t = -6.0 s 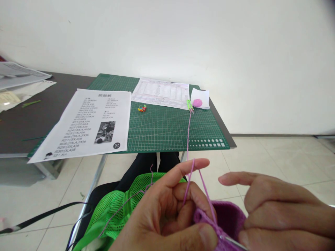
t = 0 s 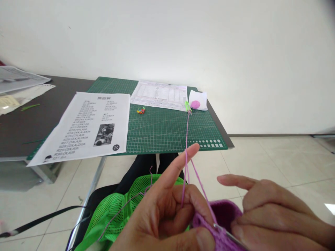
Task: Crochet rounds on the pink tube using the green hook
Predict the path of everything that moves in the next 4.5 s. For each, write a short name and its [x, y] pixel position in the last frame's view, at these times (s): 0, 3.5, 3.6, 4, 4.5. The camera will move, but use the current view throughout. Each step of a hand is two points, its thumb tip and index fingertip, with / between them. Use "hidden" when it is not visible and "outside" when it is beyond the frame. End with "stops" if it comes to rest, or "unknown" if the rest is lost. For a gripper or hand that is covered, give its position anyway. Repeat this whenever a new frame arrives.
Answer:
pink crocheted tube: [221, 227] [215, 224] [214, 224] [212, 226] [207, 224]
green-handled crochet hook: [241, 243] hidden [250, 240] [274, 233] [273, 228]
pink yarn strand: [187, 156] [174, 153] [173, 153] [168, 153] [164, 151]
left hand: [220, 235]/[193, 151] [220, 231]/[185, 143] [217, 226]/[184, 142] [206, 213]/[179, 139] [201, 208]/[176, 139]

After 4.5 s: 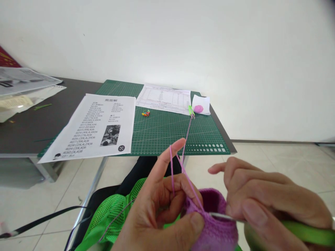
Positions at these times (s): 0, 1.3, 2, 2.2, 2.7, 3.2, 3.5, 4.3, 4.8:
pink crocheted tube: [214, 223] [198, 206] [188, 206] [188, 208] [192, 205] [182, 202] [179, 203] [175, 197] [174, 192]
green-handled crochet hook: [277, 227] [233, 224] [228, 223] [227, 223] [234, 211] [217, 210] [211, 210] [202, 211] [197, 210]
pink yarn strand: [172, 152] [157, 150] [156, 147] [163, 144] [129, 148] [166, 153] [160, 157] [147, 158] [162, 164]
left hand: [207, 208]/[182, 141] [200, 198]/[161, 134] [170, 155]/[160, 126] [178, 152]/[168, 121] [126, 142]/[132, 136] [143, 173]/[148, 198] [130, 156]/[135, 159] [160, 185]/[161, 205] [176, 190]/[174, 169]
right hand: [222, 198]/[224, 219] [204, 193]/[207, 217] [206, 196]/[209, 216] [204, 194]/[207, 215] [206, 190]/[213, 205] [174, 194]/[184, 191] [191, 192]/[195, 203] [183, 188]/[182, 198] [180, 177]/[178, 188]

